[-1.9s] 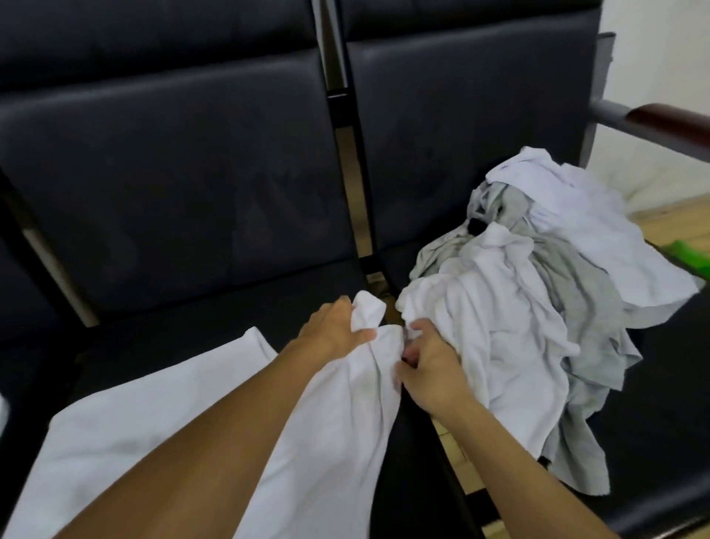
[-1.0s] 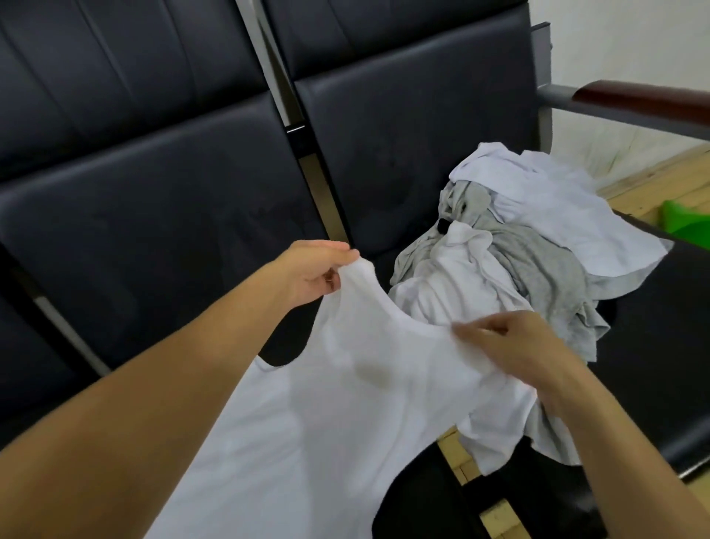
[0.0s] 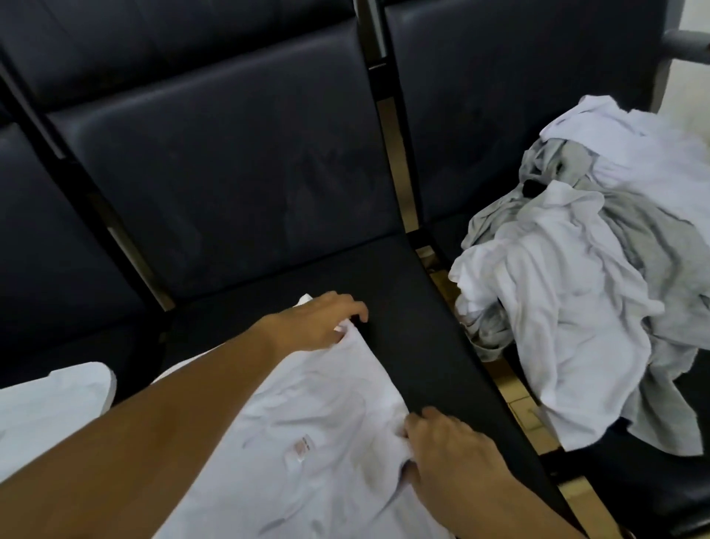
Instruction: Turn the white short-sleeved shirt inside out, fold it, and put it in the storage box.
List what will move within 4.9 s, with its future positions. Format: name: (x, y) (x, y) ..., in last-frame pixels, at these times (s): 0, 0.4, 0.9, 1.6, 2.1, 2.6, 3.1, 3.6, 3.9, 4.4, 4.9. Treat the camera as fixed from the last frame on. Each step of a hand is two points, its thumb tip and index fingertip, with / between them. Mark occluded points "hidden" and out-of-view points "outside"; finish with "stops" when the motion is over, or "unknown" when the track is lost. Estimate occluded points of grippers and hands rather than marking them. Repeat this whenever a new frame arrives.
white sleeveless shirt: (300, 456) (251, 442) hidden outside (298, 451) outside (325, 528) outside (372, 532) (393, 494) hidden
left hand: (345, 337)/(369, 321) (224, 282)/(227, 282) unknown
right hand: (402, 458)/(400, 422) (415, 350)/(412, 347) unknown

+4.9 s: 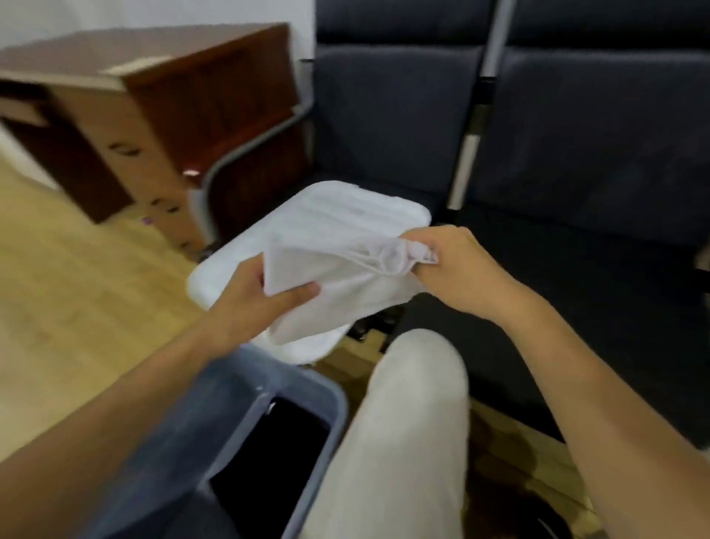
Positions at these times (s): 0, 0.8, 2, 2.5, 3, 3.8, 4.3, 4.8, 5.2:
white sleeveless shirt: (338, 283) (230, 483) hidden hidden hidden hidden hidden hidden hidden
white sleeveless shirt: hidden hidden outside outside (631, 222) (613, 240) (617, 249) (628, 259) (617, 265)
left hand: (318, 285)/(311, 259) (187, 521)/(187, 493) (703, 361)/(709, 365) (708, 251)/outside (518, 198)/(538, 195) (470, 187)/(476, 196) (601, 227)/(610, 229) (623, 282)/(636, 210) (573, 243)/(545, 235)
right hand: (420, 258)/(407, 269) (294, 422)/(303, 422) outside outside (696, 229)/(706, 239) (695, 221)/outside (599, 274)/(621, 279) (586, 245)/(584, 248) (626, 297)/(641, 300)

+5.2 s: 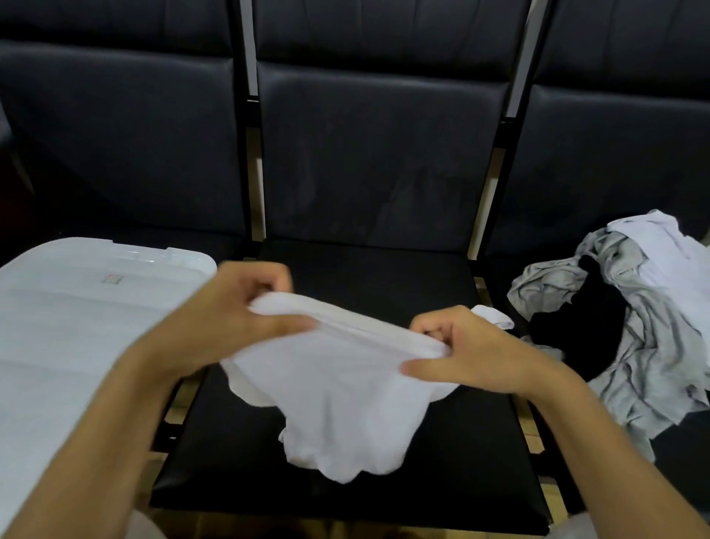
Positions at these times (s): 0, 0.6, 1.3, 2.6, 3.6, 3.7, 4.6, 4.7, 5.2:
white sleeveless shirt: (344, 383) (339, 427) (315, 370) (328, 360) (344, 354) (351, 351) (430, 329) (433, 329) (414, 335)
left hand: (319, 324)/(280, 323) (189, 417)/(192, 383) (151, 476)/(169, 441) (384, 378)/(380, 365) (423, 333)/(424, 315) (459, 340)/(465, 306) (532, 248)/(528, 242) (526, 235)/(517, 233) (518, 206)/(525, 199)
right hand: (397, 363)/(411, 361) (474, 395)/(492, 405) (456, 477)/(451, 461) (431, 353)/(426, 340) (462, 339)/(480, 315) (482, 329)/(476, 316) (458, 365)/(449, 362) (461, 349)/(467, 349) (427, 371)/(417, 312)

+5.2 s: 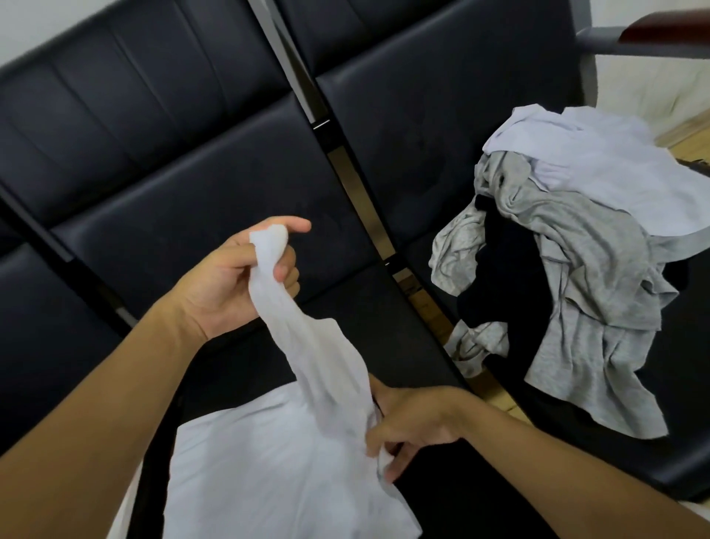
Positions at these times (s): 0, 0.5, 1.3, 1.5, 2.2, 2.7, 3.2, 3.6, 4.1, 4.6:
white sleeveless shirt: (294, 456) (301, 434) (430, 391) (401, 399) (324, 462) (294, 462) (59, 497) outside hidden (316, 510)
left hand: (294, 257)/(313, 234) (253, 236)/(274, 229) (468, 271)/(473, 265) (434, 264)/(436, 266) (356, 367)/(383, 324) (250, 344)/(258, 351) outside unknown
right hand: (362, 455)/(332, 379) (411, 358)/(391, 340) (550, 314)/(569, 321) (530, 309)/(537, 303) (410, 494)/(424, 463) (381, 452)/(373, 391) (278, 246)/(238, 267) unknown

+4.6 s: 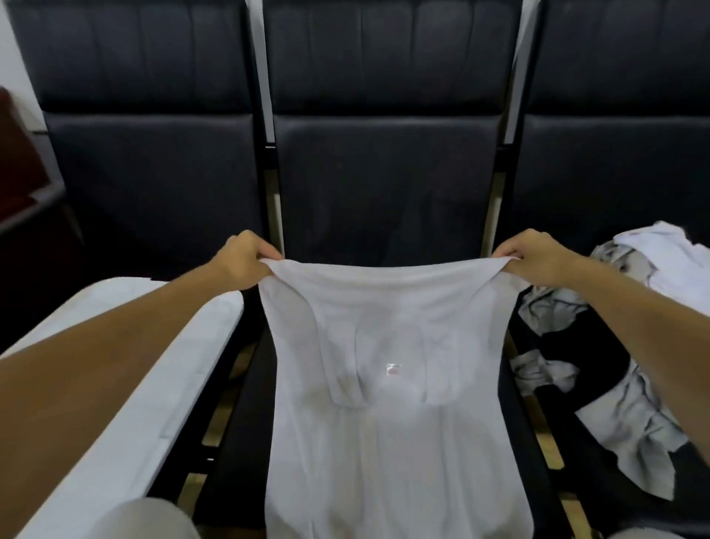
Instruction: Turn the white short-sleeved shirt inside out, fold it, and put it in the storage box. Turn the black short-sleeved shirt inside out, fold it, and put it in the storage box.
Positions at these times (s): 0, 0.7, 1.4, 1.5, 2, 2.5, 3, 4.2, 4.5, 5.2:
white sleeveless shirt: (394, 406) (394, 437) (432, 444) (429, 442) (453, 440) (261, 415) outside hidden hidden hidden
gray garment: (638, 411) (638, 411) (638, 411) (638, 411) (638, 411) (638, 411) (638, 411) (638, 411) (701, 365) outside
left hand: (277, 271)/(283, 267) (270, 524)/(288, 483) (323, 421)/(320, 410) (331, 380)/(338, 382) (461, 387)/(438, 355) (187, 409)/(197, 396) outside (357, 385)/(360, 397) (448, 369)/(451, 380) (431, 376)/(427, 392)
right hand: (498, 268)/(492, 275) (492, 441)/(462, 450) (361, 387)/(365, 425) (410, 379)/(432, 424) (493, 435)/(522, 421) (341, 384)/(313, 377) outside (395, 380)/(397, 384) (582, 398)/(610, 367) outside

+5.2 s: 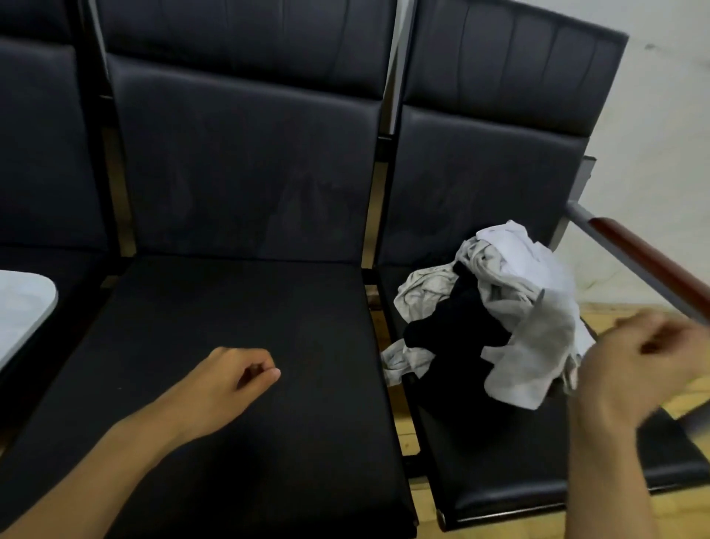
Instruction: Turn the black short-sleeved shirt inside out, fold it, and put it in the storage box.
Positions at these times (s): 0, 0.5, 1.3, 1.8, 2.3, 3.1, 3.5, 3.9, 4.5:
black shirt: (457, 333) (450, 320) hidden hidden (189, 396) (128, 431) (140, 448) (161, 415) (158, 428)
gray garment: (530, 333) (427, 350) stops
left hand: (279, 374)/(272, 393) (295, 377)/(291, 394) (280, 367)/(278, 383) (323, 449)/(316, 328) (131, 285)/(143, 328) (153, 311)/(182, 318) (189, 318)/(199, 299) (185, 336)/(184, 344) (238, 364)/(239, 307)
right hand: (655, 306)/(635, 309) (422, 351)/(460, 344) unknown

